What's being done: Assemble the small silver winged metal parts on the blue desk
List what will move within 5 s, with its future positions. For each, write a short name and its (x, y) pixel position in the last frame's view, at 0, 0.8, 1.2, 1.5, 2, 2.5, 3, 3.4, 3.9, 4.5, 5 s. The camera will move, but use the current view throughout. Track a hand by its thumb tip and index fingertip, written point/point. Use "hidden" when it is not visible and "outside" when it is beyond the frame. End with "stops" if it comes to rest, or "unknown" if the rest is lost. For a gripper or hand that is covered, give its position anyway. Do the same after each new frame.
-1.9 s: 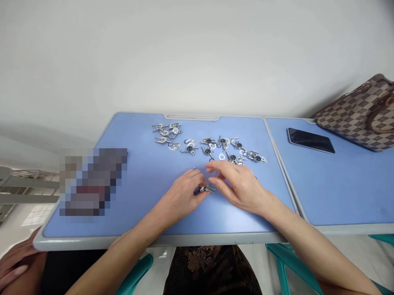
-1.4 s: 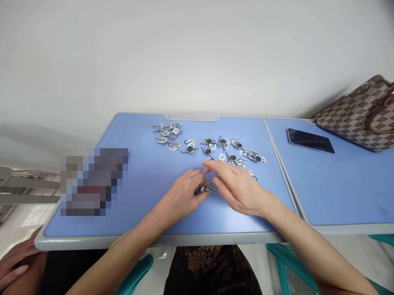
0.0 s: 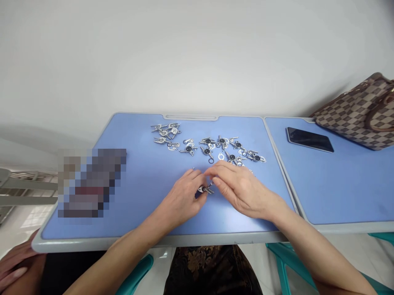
thin hex key: hidden hidden (214, 181) (211, 184) (211, 184) (211, 184) (211, 184) (216, 176) (222, 166) (228, 155) hidden
left hand: (203, 190)/(208, 191) (203, 189)/(208, 190) (203, 189)/(204, 193) (203, 190)/(207, 191) (205, 189)/(202, 192) (205, 188)/(206, 191) (205, 189)/(204, 192) (204, 189)/(206, 189) (205, 188)/(201, 194) (205, 189)/(205, 182) (195, 195)/(204, 178)
right hand: (214, 181)/(206, 181) (211, 178)/(206, 177) (211, 180)/(219, 183) (212, 175)/(209, 175) (209, 182)/(211, 183) (206, 174)/(219, 183) (216, 181)/(213, 184) (209, 179)/(207, 175) (205, 182)/(216, 183) (231, 159)/(236, 174) (218, 194)/(219, 196)

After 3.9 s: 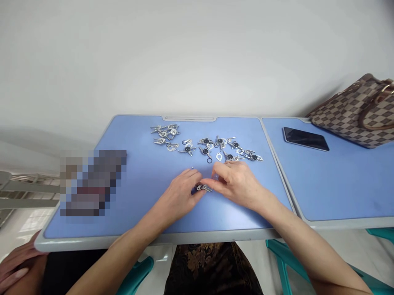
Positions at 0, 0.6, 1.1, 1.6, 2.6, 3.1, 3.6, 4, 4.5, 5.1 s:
thin hex key: (219, 165) (225, 154) hidden hidden hidden hidden hidden hidden hidden hidden
left hand: (203, 187)/(200, 193) (203, 188)/(203, 181) (193, 193)/(202, 177) (195, 189)/(205, 177) (199, 191)/(201, 189) (198, 191)/(203, 189) (200, 191)/(202, 192) stops
right hand: (202, 181)/(214, 181) (227, 158)/(233, 173) (216, 193)/(217, 195) (217, 173)/(216, 173) (216, 150)/(213, 151) (217, 154)/(211, 157) (209, 186)/(207, 190) (206, 190)/(205, 194) (208, 190)/(208, 193) (208, 183)/(211, 182)

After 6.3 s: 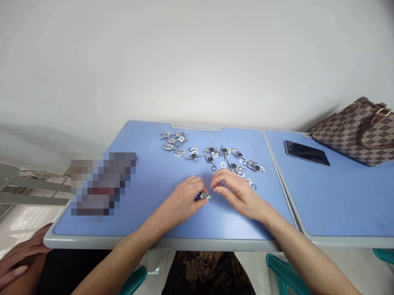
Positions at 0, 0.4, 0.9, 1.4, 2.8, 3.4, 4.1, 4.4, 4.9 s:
right hand: (217, 188)/(211, 192) (209, 198)/(206, 196) (216, 192)/(203, 185) (209, 189)/(210, 186) (214, 191)/(204, 181) (209, 189)/(212, 188) (214, 187)/(212, 184) (217, 191)/(205, 183) (216, 192)/(205, 186)

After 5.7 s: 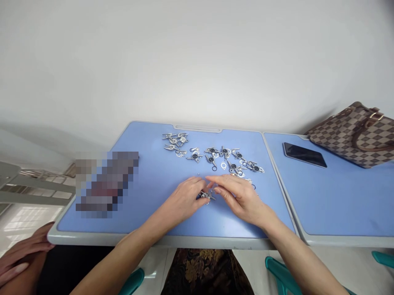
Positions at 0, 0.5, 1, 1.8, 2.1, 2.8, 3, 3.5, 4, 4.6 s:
right hand: (218, 189)/(204, 181) (212, 190)/(207, 183) (214, 192)/(212, 188) (210, 188)/(217, 189) (212, 189)/(209, 181) (213, 184)/(217, 186) (217, 184)/(216, 186) (210, 191)/(208, 192) (202, 193)/(195, 189) (211, 185)/(199, 178)

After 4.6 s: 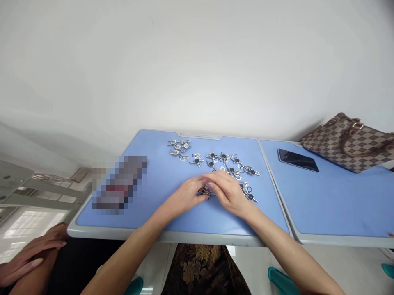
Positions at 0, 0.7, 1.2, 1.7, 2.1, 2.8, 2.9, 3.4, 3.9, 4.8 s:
right hand: (212, 184)/(201, 178) (220, 178)/(218, 178) (221, 182)/(218, 183) (222, 183)/(219, 185) (221, 183)/(218, 186) (216, 185)/(212, 184) (215, 184)/(211, 184) (211, 186)/(213, 186) (211, 187)/(216, 187) (215, 183)/(215, 185)

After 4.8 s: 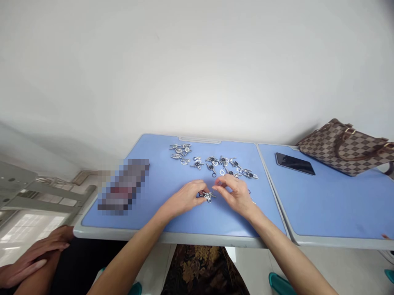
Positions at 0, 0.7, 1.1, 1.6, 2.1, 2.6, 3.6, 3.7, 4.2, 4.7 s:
silver winged metal assembly: (206, 196) (203, 188) (168, 161) (172, 159) stops
thin hex key: hidden (218, 185) (220, 183) (221, 184) (221, 184) (224, 182) (226, 178) (226, 178) (228, 178) (232, 168)
winged metal part with black center: (198, 165) (198, 165) (198, 165) (198, 165) (198, 165) (198, 165) (198, 165) (200, 167) (199, 165) (206, 199)
small silver washer plates: (185, 161) (185, 161) (185, 161) (185, 161) (185, 161) (198, 177) (201, 180) stops
left hand: (205, 197)/(208, 197) (202, 190)/(204, 187) (169, 165)/(168, 162) (168, 162)/(171, 154) (180, 171)/(191, 162) (193, 185)/(204, 178) (199, 178)/(205, 175) (198, 173)/(203, 170) (199, 168)/(201, 165) (208, 202)/(210, 199)
right hand: (214, 186)/(214, 188) (226, 177)/(225, 175) (226, 176)/(225, 174) (227, 176)/(225, 174) (225, 178)/(223, 177) (226, 176)/(224, 175) (231, 172)/(229, 171) (231, 171)/(230, 171) (233, 170)/(231, 169) (236, 168)/(231, 166)

